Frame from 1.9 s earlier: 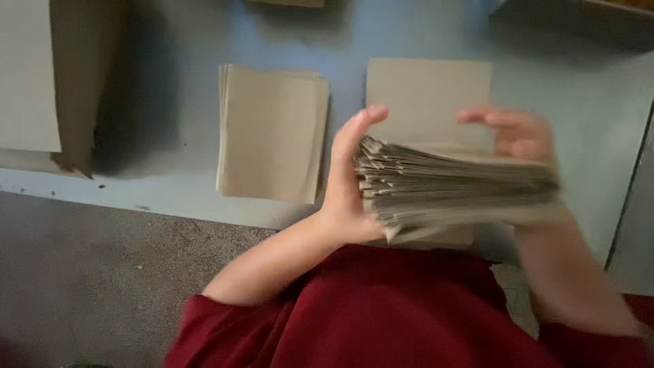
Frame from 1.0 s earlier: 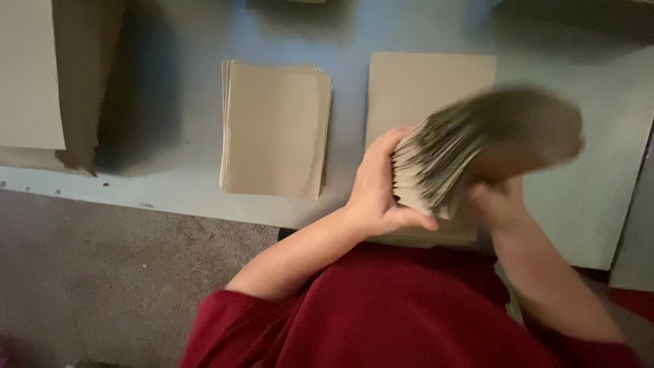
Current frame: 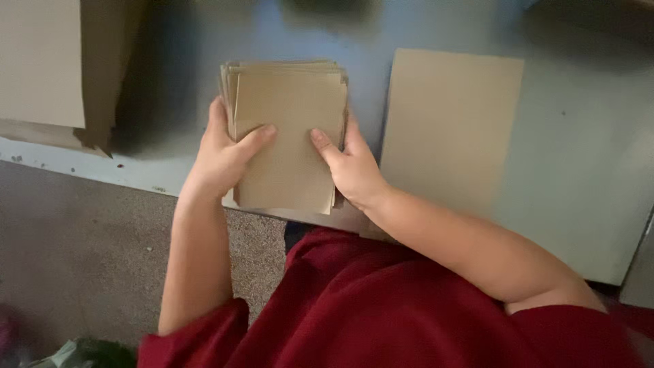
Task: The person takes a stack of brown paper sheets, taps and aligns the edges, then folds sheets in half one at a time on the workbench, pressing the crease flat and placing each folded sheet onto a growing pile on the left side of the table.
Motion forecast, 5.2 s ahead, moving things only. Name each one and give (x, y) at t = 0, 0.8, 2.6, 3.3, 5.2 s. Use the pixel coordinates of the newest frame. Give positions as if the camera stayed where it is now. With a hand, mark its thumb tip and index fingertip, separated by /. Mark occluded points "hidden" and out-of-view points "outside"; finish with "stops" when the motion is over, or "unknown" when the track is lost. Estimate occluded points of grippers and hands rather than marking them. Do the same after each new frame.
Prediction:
stack of folded brown paper: (287, 136) (274, 148) (283, 254) (291, 263) hidden
left hand: (267, 128)/(234, 95) (248, 133)/(170, 77) (336, 208)/(359, 145) (323, 212)/(349, 154) (313, 128)/(322, 92)
right hand: (315, 130)/(327, 101) (319, 162)/(314, 81) (500, 45)/(506, 34) (423, 167)/(398, 172) unknown

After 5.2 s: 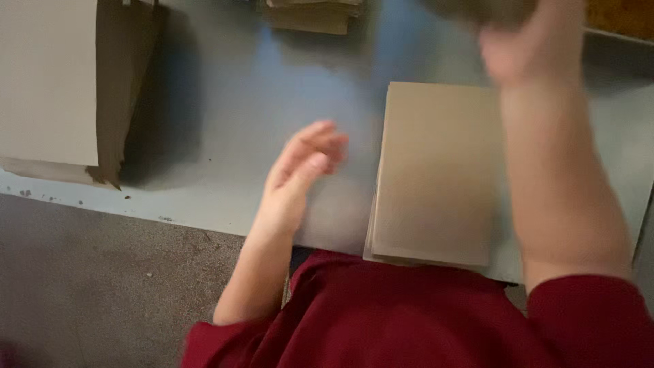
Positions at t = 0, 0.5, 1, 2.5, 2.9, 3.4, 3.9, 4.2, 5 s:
stack of folded brown paper: (310, 14) (310, 14) (301, 36) (280, 125) (272, 131) (253, 150) (473, 192) (478, 214) (440, 213)
left hand: (321, 158)/(328, 122) (246, 20)/outside outside/(254, 1) (268, 153)/(237, 128) (257, 160)/(230, 129) (245, 196)/(213, 145) (414, 251)/(353, 146) (440, 251)/(400, 159) (412, 238)/(395, 180)

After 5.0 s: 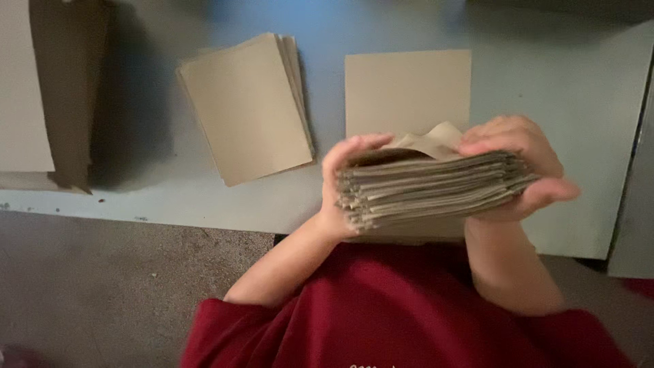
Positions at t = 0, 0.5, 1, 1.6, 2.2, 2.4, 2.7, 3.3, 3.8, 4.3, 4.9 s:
stack of folded brown paper: (431, 186) (480, 158) (440, 161) (441, 158) (443, 149) (439, 144) (315, 184) (285, 97) (281, 116) (460, 164) (454, 187)
small pile of folded brown paper: (247, 108) (247, 108) (254, 98) (260, 98) (256, 99) (256, 99) (243, 98) hidden hidden hidden hidden
loose folded brown sheet: hidden hidden hidden hidden hidden hidden hidden hidden hidden (376, 23) (389, 17)
left hand: (403, 215)/(380, 154) (389, 235)/(376, 151) (284, 147)/(259, 106) (249, 137)/(244, 120) (374, 154)/(355, 127) (211, 98)/(197, 91) (158, 77)/(195, 73) (259, 124)/(215, 74) (253, 144)/(203, 71) (400, 237)/(320, 94) (337, 157)/(309, 32)
right hand: (577, 200)/(477, 156) (506, 162)/(502, 119) (484, 149)/(488, 126) (491, 161)/(503, 114) (479, 171)/(503, 131) (480, 170)/(478, 106) (337, 135)/(320, 131) (338, 37)/(325, 40) (308, 128)/(313, 99) (525, 79)/(474, 93) (502, 168)/(493, 110)

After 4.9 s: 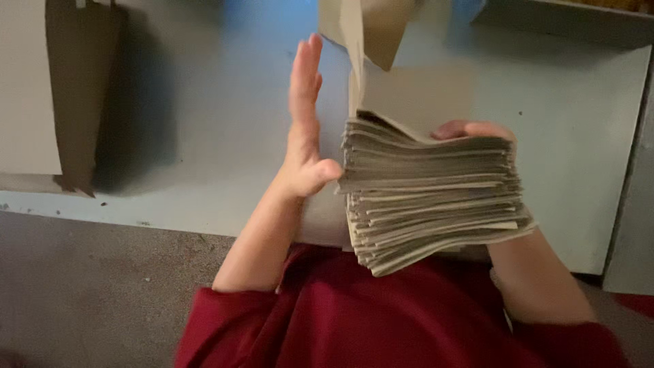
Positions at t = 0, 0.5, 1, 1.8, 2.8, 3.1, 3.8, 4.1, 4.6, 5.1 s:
stack of folded brown paper: (431, 192) (426, 196) (424, 194) (420, 171) (419, 190) (433, 196) (438, 209) (440, 201) (363, 194) (349, 237)
loose folded brown sheet: (370, 41) hidden hidden (359, 56) hidden hidden hidden hidden hidden hidden
right hand: (473, 175)/(463, 123) (449, 173)/(452, 131) (451, 152)/(444, 106) (472, 88)/(454, 94) (452, 151)/(442, 124) (468, 167)/(455, 138) (504, 177)/(479, 141) (481, 195)/(450, 132) (449, 75)/(459, 18) unknown

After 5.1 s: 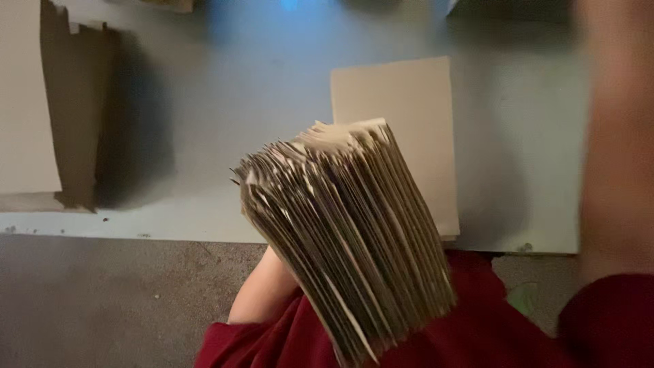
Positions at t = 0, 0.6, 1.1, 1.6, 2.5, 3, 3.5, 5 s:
stack of folded brown paper: (347, 230) (352, 261) (409, 275) (378, 224) (358, 125) hidden hidden hidden
thin rubber band: hidden (431, 164) (369, 232) (386, 265) hidden hidden hidden hidden
left hand: (315, 188)/(343, 148) (297, 257)/(336, 209) (385, 239)/(396, 197) (325, 262)/(339, 180) (303, 115)/(312, 87) (332, 157)/(329, 116) (377, 251)/(378, 226) unknown

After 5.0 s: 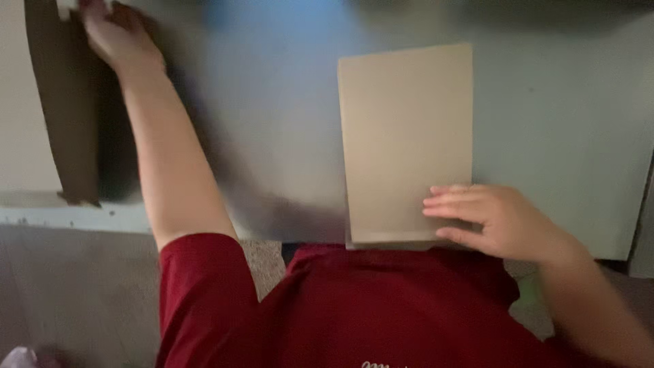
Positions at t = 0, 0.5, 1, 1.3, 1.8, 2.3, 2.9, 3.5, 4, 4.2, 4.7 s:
large brown paper sheet: (408, 145) (408, 145) (408, 145) (408, 145) (411, 146) (410, 147) (412, 148) (412, 140) (408, 95) (408, 93) (413, 95)
right hand: (439, 235)/(425, 213) (441, 243)/(427, 222) (432, 245)/(422, 216) (436, 248)/(425, 216) (438, 227)/(430, 216) (436, 246)/(430, 216) (439, 234)/(431, 215) (449, 213)/(453, 201) (455, 99)/(469, 114) (455, 95)/(470, 112) (405, 188)/(417, 138)

